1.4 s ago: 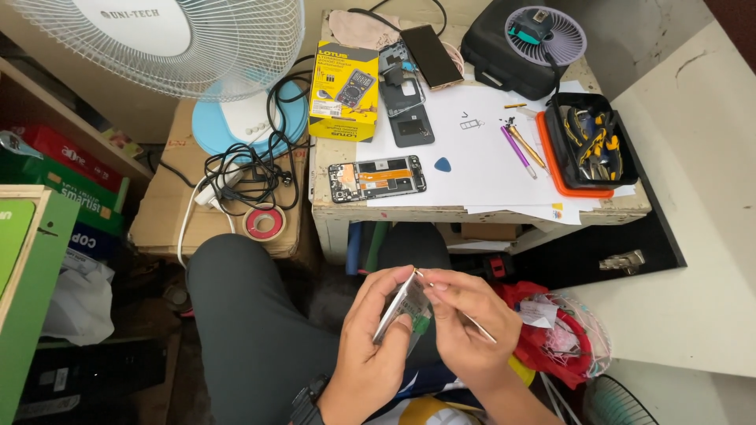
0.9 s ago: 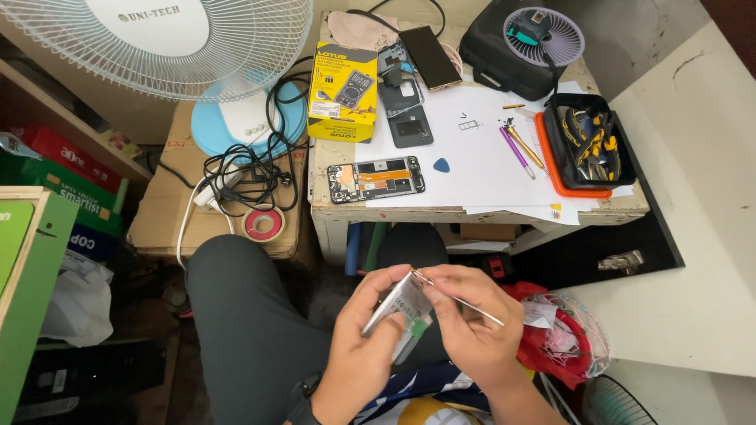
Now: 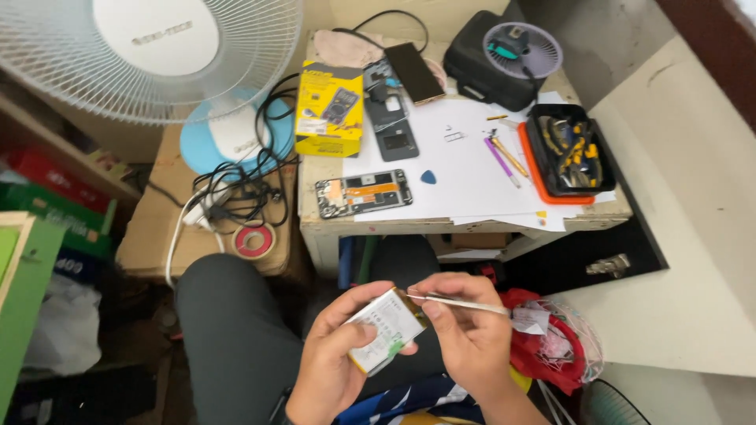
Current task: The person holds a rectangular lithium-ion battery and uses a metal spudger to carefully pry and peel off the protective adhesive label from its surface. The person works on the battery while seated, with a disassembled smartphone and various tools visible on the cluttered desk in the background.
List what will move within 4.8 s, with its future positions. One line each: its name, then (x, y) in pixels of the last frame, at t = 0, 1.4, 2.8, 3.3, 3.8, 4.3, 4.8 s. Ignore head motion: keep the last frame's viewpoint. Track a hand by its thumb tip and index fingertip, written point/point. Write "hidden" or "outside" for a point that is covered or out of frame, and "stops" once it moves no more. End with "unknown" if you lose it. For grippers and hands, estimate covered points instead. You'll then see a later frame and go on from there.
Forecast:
white phone battery: (385, 332) (378, 307) (377, 326) (378, 329) (377, 330) (378, 325) (374, 303)
metal tweezers: (461, 303) (462, 174) stops
purple craft knife: (501, 162) (499, 148) (437, 254) (441, 258) (442, 263) (453, 258) (427, 299)
left hand: (375, 329)/(391, 289) (368, 307)/(376, 290) (377, 305)/(391, 289) (378, 307)/(392, 291) (375, 305)/(392, 292) (378, 305)/(390, 288) (374, 304)/(383, 278)
right hand: (430, 303)/(439, 291) (518, 182)/(508, 158) (416, 278)/(421, 267) (417, 282)/(422, 271) (417, 283)/(422, 275) (425, 273)/(433, 265) (395, 284)/(401, 284)

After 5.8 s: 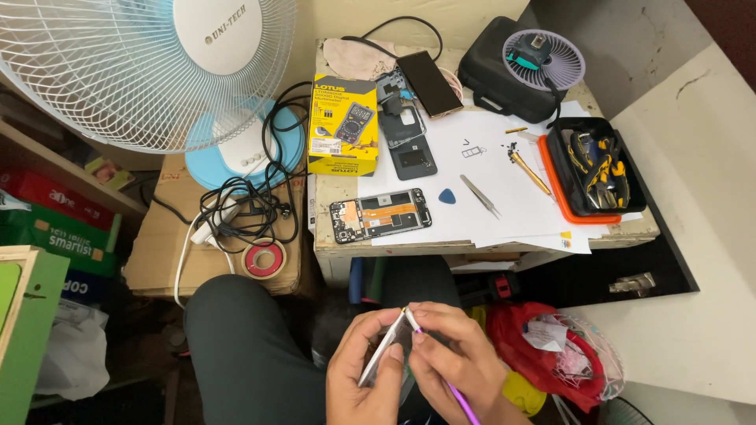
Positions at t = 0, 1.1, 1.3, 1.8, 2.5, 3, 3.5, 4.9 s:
white phone battery: (390, 347) (404, 340) (406, 338) (404, 353) (401, 370) (402, 370) (402, 370) (409, 380)
metal tweezers: (480, 196) (480, 196) (480, 196) (497, 227) (472, 314) (474, 317) (473, 317) (480, 320)
purple craft knife: (446, 373) (506, 182) (512, 186) stops
left hand: (396, 349)/(405, 319) (396, 341)/(399, 317) (399, 339)/(401, 315) (399, 338)/(409, 313) (404, 351)/(416, 330) (404, 350)/(416, 329) (404, 349)/(417, 330) (411, 358)/(424, 340)
right hand: (414, 340)/(413, 337) (512, 202)/(518, 205) (502, 205)/(505, 196) (488, 240)/(486, 211) (449, 322)/(449, 314) (448, 325)/(452, 317) (448, 324)/(451, 316) (458, 333)/(462, 327)

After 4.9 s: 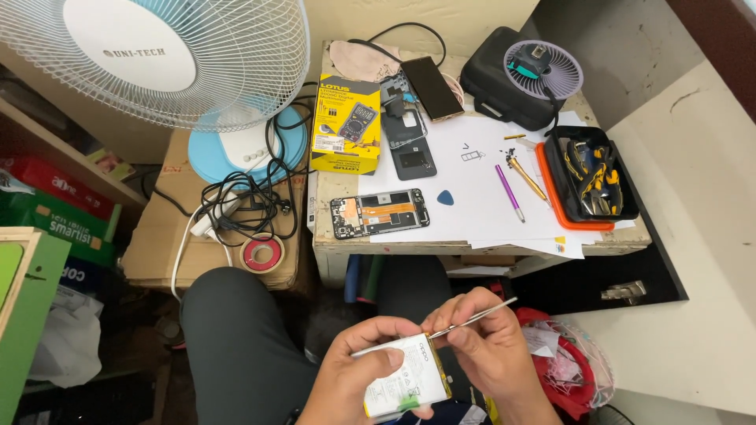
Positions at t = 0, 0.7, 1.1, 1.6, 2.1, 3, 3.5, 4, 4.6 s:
white phone battery: (402, 375) (398, 374) (397, 374) (397, 375) (393, 375) (391, 378) (393, 379) (388, 371) (386, 374)
left hand: (404, 353)/(418, 337) (396, 351)/(413, 332) (397, 353)/(412, 332) (400, 356)/(412, 335) (398, 353)/(412, 336) (396, 362)/(412, 347) (393, 365)/(412, 351) (389, 356)/(404, 342) (388, 362)/(408, 346)
right hand: (451, 329)/(456, 324) (453, 334)/(457, 324) (445, 337)/(454, 329) (444, 334)/(450, 326) (449, 334)/(452, 325) (439, 332)/(447, 327) (438, 331)/(445, 327) (446, 333)/(446, 325) (438, 341)/(443, 334)

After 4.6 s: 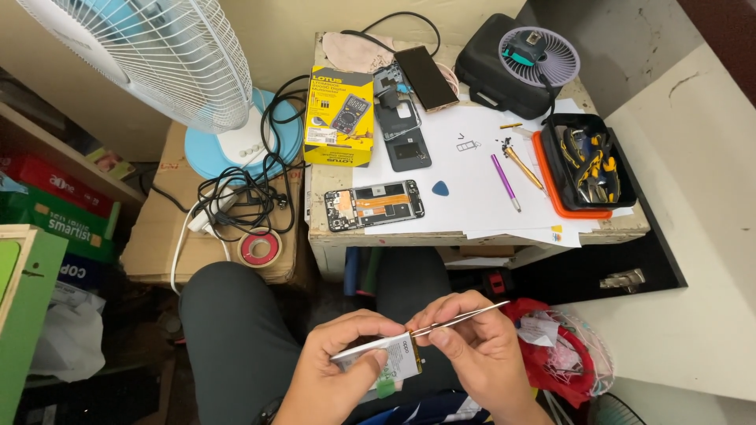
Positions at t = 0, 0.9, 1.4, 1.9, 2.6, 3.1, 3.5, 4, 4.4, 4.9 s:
white phone battery: (383, 364) (386, 366) (386, 373) (387, 349) (386, 324) (383, 317) (382, 311) stops
metal tweezers: (461, 318) (466, 319) (471, 327) (468, 295) (418, 342) (401, 349) (405, 345) (404, 345) (406, 342) (409, 337)
left hand: (384, 352)/(404, 336) (386, 353)/(406, 338) (390, 355)/(402, 338) (388, 337)/(395, 306) (382, 323)/(370, 303) (381, 322)/(382, 284) stops
right hand: (433, 331)/(438, 323) (434, 332)/(442, 328) (441, 338)/(443, 334) (438, 306)/(443, 298) (390, 330)/(397, 322) (375, 335)/(377, 328) (379, 333)/(383, 325) (383, 333)/(381, 325) (384, 328)/(383, 322) (382, 323)/(386, 318)

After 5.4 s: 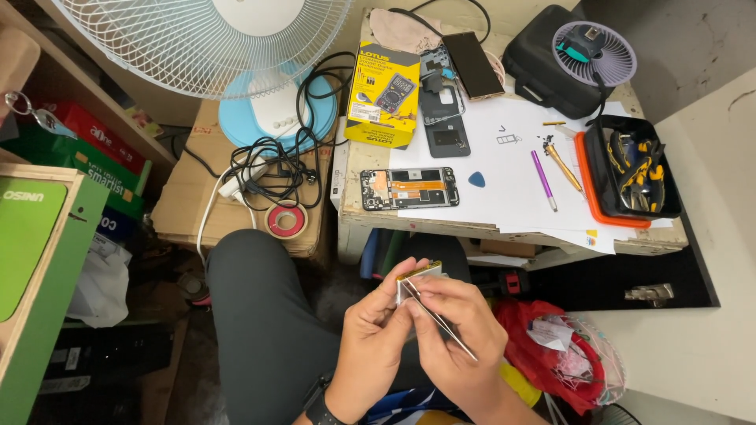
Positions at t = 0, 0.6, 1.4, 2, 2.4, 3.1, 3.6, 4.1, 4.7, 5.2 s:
white phone battery: (417, 290) (419, 294) (417, 303) (401, 297) (391, 310) (364, 296) (372, 287) (412, 276) (474, 219) (488, 220)
metal tweezers: (441, 321) (457, 316) (487, 324) (516, 313) (528, 294) (498, 278) (471, 272) (491, 262) (541, 227) (549, 221)
thin amber tape strip: hidden hidden (434, 271) (441, 268) (443, 274) (421, 274) hidden hidden (488, 201) (494, 202)
left hand: (414, 303)/(416, 262) (419, 305)/(420, 264) (409, 298)/(407, 259) (391, 290)/(388, 254) (379, 285)/(388, 265) (365, 272)/(362, 261) (381, 274)/(379, 261) (422, 254)/(422, 232) (503, 248)/(489, 181) (493, 206)/(506, 193)
right hand: (414, 307)/(423, 300) (426, 298)/(435, 298) (452, 306)/(468, 303) (480, 298)/(499, 298) (495, 284)/(509, 279) (476, 276)/(478, 267) (442, 275)/(428, 259) (446, 262)/(440, 263) (501, 214)/(492, 214) (510, 211)/(500, 218)

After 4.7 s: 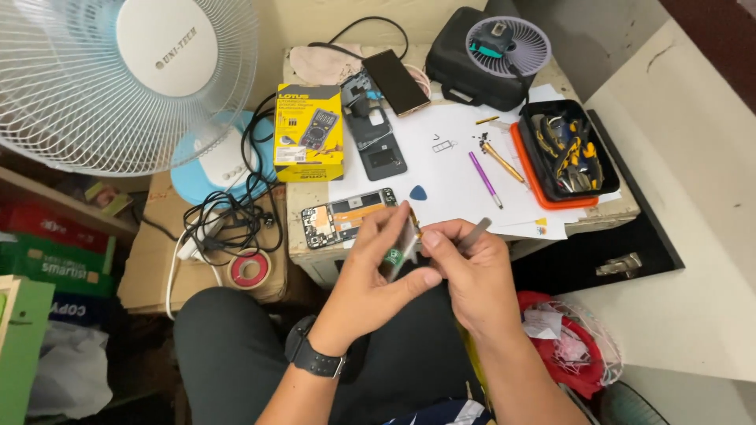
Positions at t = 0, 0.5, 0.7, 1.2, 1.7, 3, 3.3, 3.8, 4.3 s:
white phone battery: (403, 246) (412, 246) (396, 247) (388, 264) (400, 277) (410, 310) (407, 307) (403, 301) (407, 308)
metal tweezers: (470, 240) (474, 234) (492, 236) (499, 212) (507, 207) hidden hidden hidden hidden
thin amber tape strip: (416, 224) (419, 225) (435, 237) hidden hidden hidden hidden (444, 264) hidden
left hand: (431, 271)/(410, 205) (410, 234)/(428, 214) (389, 230)/(411, 214) (380, 243)/(404, 228) (391, 253)/(418, 242) (424, 314)/(446, 276) (418, 308)/(441, 267) (410, 300)/(436, 277) (415, 306)/(444, 302)
right hand: (430, 235)/(423, 236) (434, 232)/(428, 239) (448, 234)/(441, 242) (465, 216)/(459, 211) (473, 216)/(470, 208) (459, 244)/(464, 234) (451, 253)/(455, 243) (452, 272)/(446, 252) (445, 267)/(438, 257)

